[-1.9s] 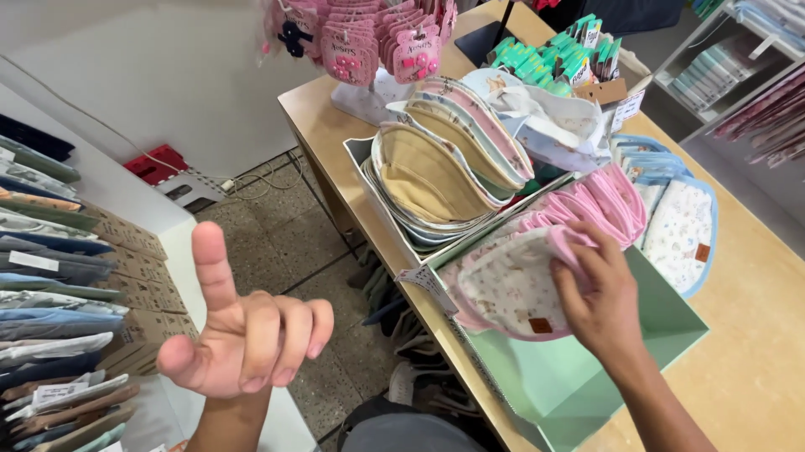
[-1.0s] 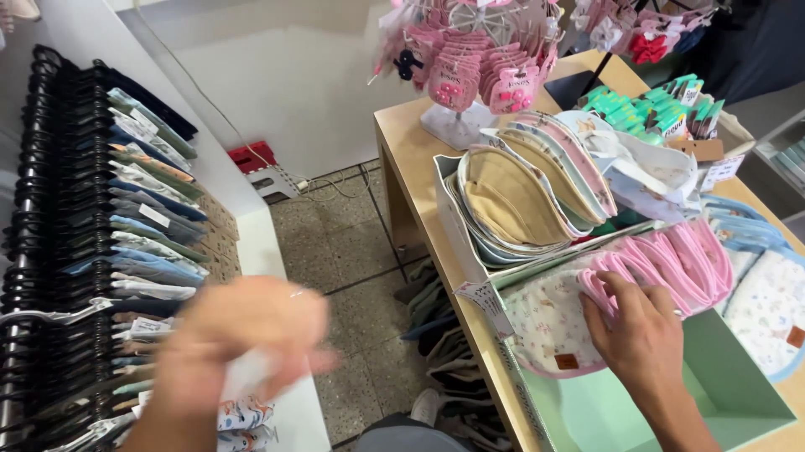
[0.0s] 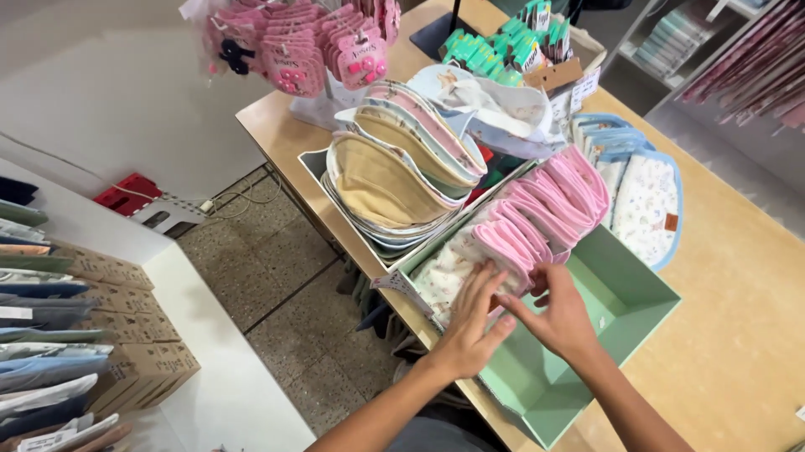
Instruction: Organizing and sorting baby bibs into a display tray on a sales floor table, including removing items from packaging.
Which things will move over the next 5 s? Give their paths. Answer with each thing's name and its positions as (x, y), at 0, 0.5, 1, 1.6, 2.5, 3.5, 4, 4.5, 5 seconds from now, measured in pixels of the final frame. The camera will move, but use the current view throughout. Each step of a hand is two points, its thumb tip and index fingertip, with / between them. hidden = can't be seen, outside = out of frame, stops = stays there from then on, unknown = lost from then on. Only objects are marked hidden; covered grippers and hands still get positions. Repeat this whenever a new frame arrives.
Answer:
pink-trimmed floral bib bundle: (468, 270) (469, 266) (464, 260) (479, 258) (492, 259) (484, 246) (474, 263) (506, 282) (506, 282)
left hand: (511, 315)/(505, 271) (505, 334)/(498, 309) (508, 324)/(486, 296) (503, 288)/(468, 250) (521, 281)/(464, 237) (489, 276)/(456, 246) (510, 320)/(466, 270) (523, 397)/(523, 381) (616, 362)/(603, 345)
right hand: (508, 294)/(531, 273) (506, 251)/(513, 238) (496, 250)/(504, 238) (580, 219)/(595, 212) (582, 237)/(542, 225) (471, 262)/(536, 235) (492, 273)/(543, 235) (641, 193)/(672, 144) (681, 188)/(706, 177)

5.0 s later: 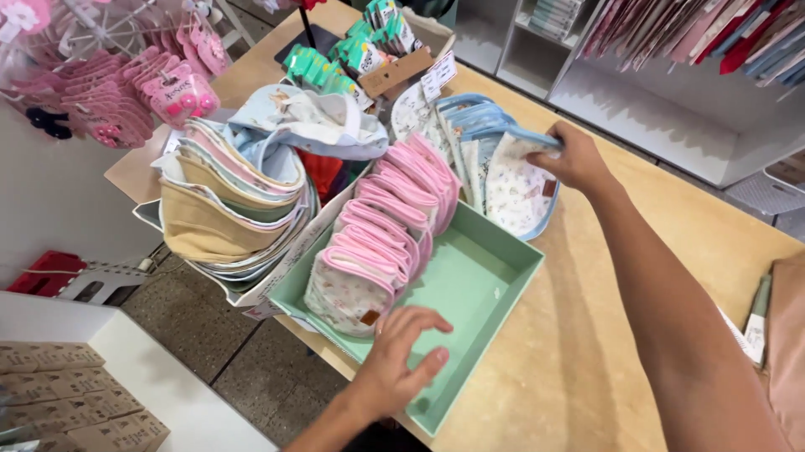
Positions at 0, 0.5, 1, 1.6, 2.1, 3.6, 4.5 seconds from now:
white floral bibs with blue trim: (521, 183) (613, 187) (621, 221) (537, 295) (505, 253) (498, 239) (496, 235)
left hand: (444, 351)/(449, 334) (570, 232)/(554, 174) (602, 204)/(610, 181) (472, 277)/(471, 261) (484, 259)/(479, 234) (482, 227)/(491, 203) (420, 267)/(437, 231)
right hand: (529, 161)/(549, 145) (643, 178)/(659, 170) (652, 266)/(643, 215) (563, 281)/(565, 286) (541, 336)/(537, 327) (518, 241)/(527, 228) (513, 239)/(525, 223)

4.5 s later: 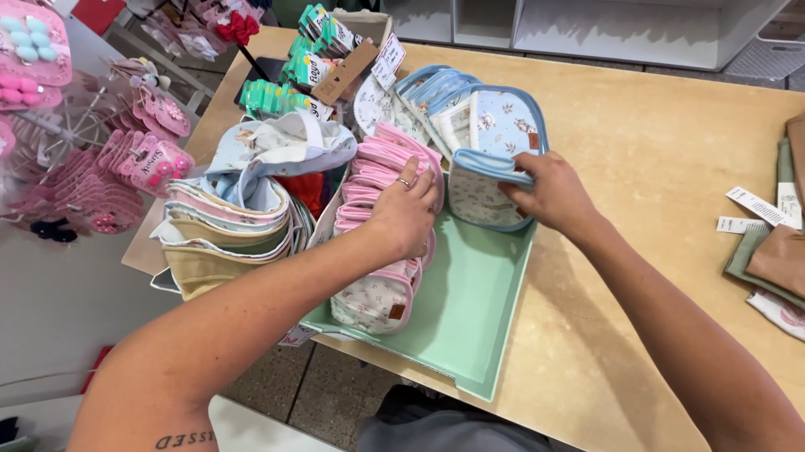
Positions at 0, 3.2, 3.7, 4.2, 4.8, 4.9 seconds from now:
white floral bibs with blue trim: (488, 191) (481, 173) stops
plastic-packaged bibs with cardboard header: (374, 98) (421, 74) outside (666, 369) (728, 379) (727, 377)
blue koala bibs with dark blue trim: (508, 123) (508, 123) (508, 123) (508, 123) (646, 203) (656, 220)
grey bibs with white trim: (455, 123) (455, 123) (455, 123) (455, 123) (581, 201) (590, 208)
right hand: (506, 189)/(512, 169) (443, 83)/(462, 58) outside (700, 381)/(751, 339) (672, 424)/(684, 372) (671, 404)/(691, 365)

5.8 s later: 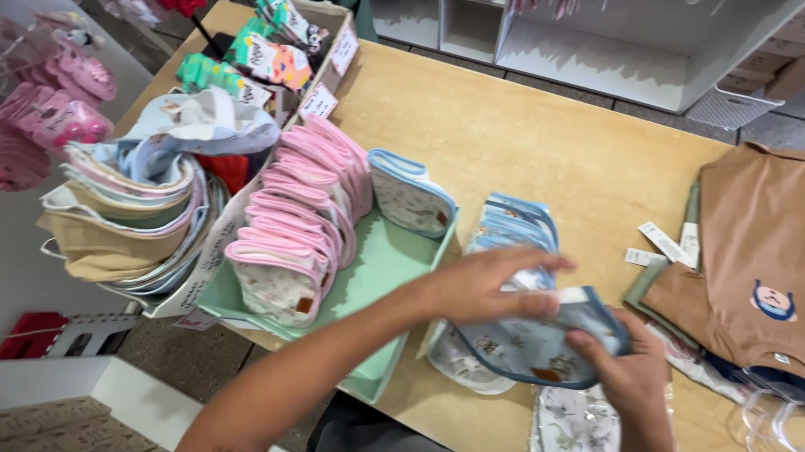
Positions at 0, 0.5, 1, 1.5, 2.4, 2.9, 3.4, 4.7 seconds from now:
blue koala bibs with dark blue trim: (538, 339) (353, 230) (340, 212) (324, 210) (349, 212) stops
grey bibs with white trim: (463, 358) (463, 358) (463, 358) (463, 358) (480, 330) (489, 354) (372, 243) (393, 230)
blue rocking-horse print bibs: hidden hidden hidden hidden (425, 299) (425, 299) (425, 299) (481, 312)
left hand: (552, 300)/(572, 265) (290, 321)/(298, 289) (301, 347)/(293, 364) (339, 342)/(346, 328) (416, 344)/(426, 303) (479, 338)/(492, 314) (345, 230)/(369, 200) (399, 192)/(414, 159)
right hand: (571, 333)/(587, 313) (409, 227)/(416, 207) (389, 206)/(397, 187) (398, 191)/(393, 177) (497, 317)/(513, 310) (507, 347)/(559, 315) (407, 257)/(421, 232) (519, 277)/(538, 263)

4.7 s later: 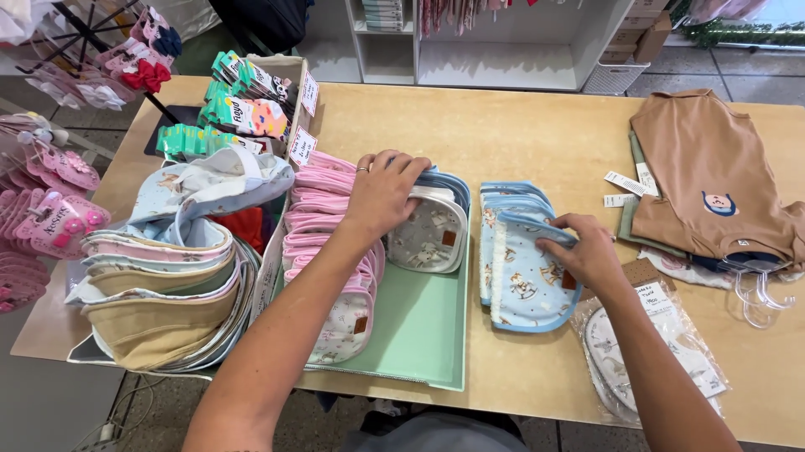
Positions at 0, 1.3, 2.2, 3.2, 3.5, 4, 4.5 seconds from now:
grey bibs with white trim: (428, 232) (422, 201) stops
blue rocking-horse print bibs: (535, 274) (497, 245) (455, 229) (535, 273) (460, 222) (430, 233) (422, 246)
blue bear-print bibs: (516, 208) (516, 208) (516, 208) (516, 208) (516, 208) (516, 208) (515, 258)
left hand: (419, 199)/(426, 166) (461, 203)/(481, 207) (448, 212)/(468, 217) (477, 233)/(476, 225) (429, 222)/(419, 190) (412, 214)/(412, 199) (408, 219)/(411, 186)
right hand: (539, 243)/(549, 227) (577, 240)/(545, 242) (554, 288)/(528, 236) (502, 257)/(496, 253) (461, 239)/(470, 237) (481, 215)/(486, 203) (523, 229)/(537, 212)

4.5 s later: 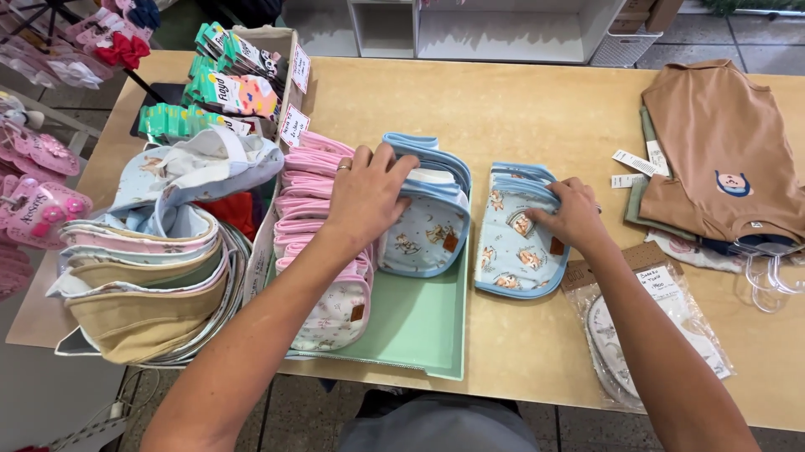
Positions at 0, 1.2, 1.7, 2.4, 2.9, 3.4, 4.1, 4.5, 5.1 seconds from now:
blue rocking-horse print bibs: (424, 231) (420, 201) stops
blue bear-print bibs: (521, 241) (573, 226) (443, 239) (409, 248) (410, 236) stops
blue animal-and-leaf print bibs: hidden (524, 242) (524, 242) (524, 242) (501, 238) (532, 247) (560, 259) (465, 284) (386, 277)
left hand: (409, 202)/(412, 167) (540, 214)/(542, 197) (421, 273)/(405, 237) (439, 309)/(439, 287) (446, 321)/(457, 307) (543, 229)/(511, 191) (516, 209)/(529, 202) (446, 228)/(446, 217) (386, 238)/(388, 206)
right hand: (529, 210)/(544, 192) (590, 221)/(597, 198) (468, 243)/(470, 236) (441, 226)/(435, 214) (511, 225)/(546, 182) (548, 226)/(559, 225) (586, 257)/(576, 244) (503, 247)/(502, 229) (446, 233)/(447, 217)

